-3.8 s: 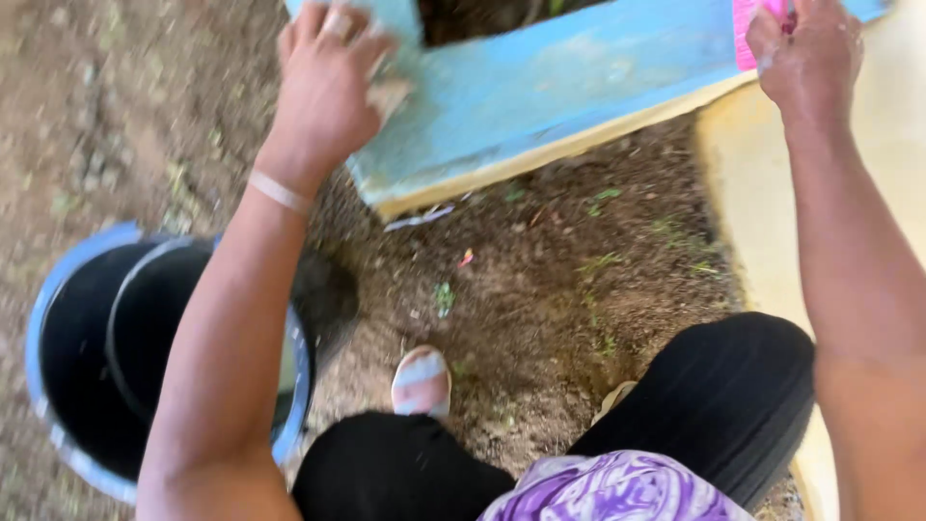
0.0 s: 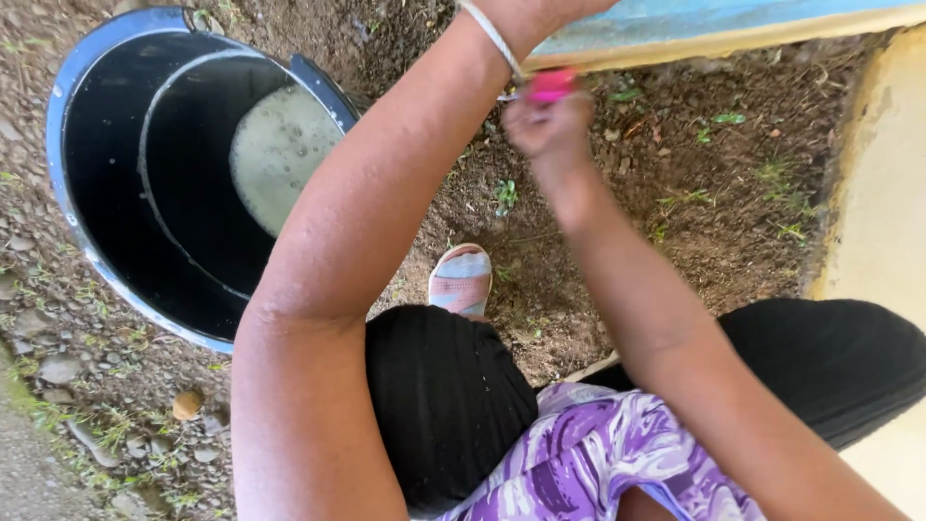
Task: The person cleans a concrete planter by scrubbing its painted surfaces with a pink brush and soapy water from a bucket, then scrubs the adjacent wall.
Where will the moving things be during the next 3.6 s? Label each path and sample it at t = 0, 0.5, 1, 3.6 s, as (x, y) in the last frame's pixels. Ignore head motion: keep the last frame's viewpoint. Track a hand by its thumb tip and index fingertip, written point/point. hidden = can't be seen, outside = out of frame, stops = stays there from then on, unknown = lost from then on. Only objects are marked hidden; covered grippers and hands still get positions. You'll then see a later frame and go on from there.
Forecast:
pink scrub brush: (550, 87) (568, 73) (554, 91) (841, 38)
right hand: (563, 73)/(551, 80) (602, 50)/(572, 62) (538, 135)/(574, 69) (869, 35)/(821, 39)

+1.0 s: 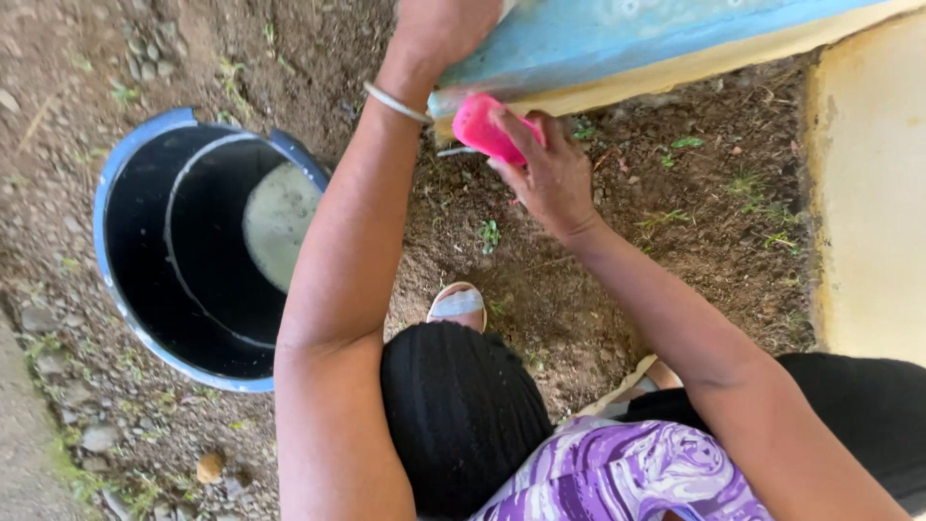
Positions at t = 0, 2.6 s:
pink scrub brush: (495, 129) (750, 60)
right hand: (489, 165)/(507, 110) (770, 54)/(736, 64)

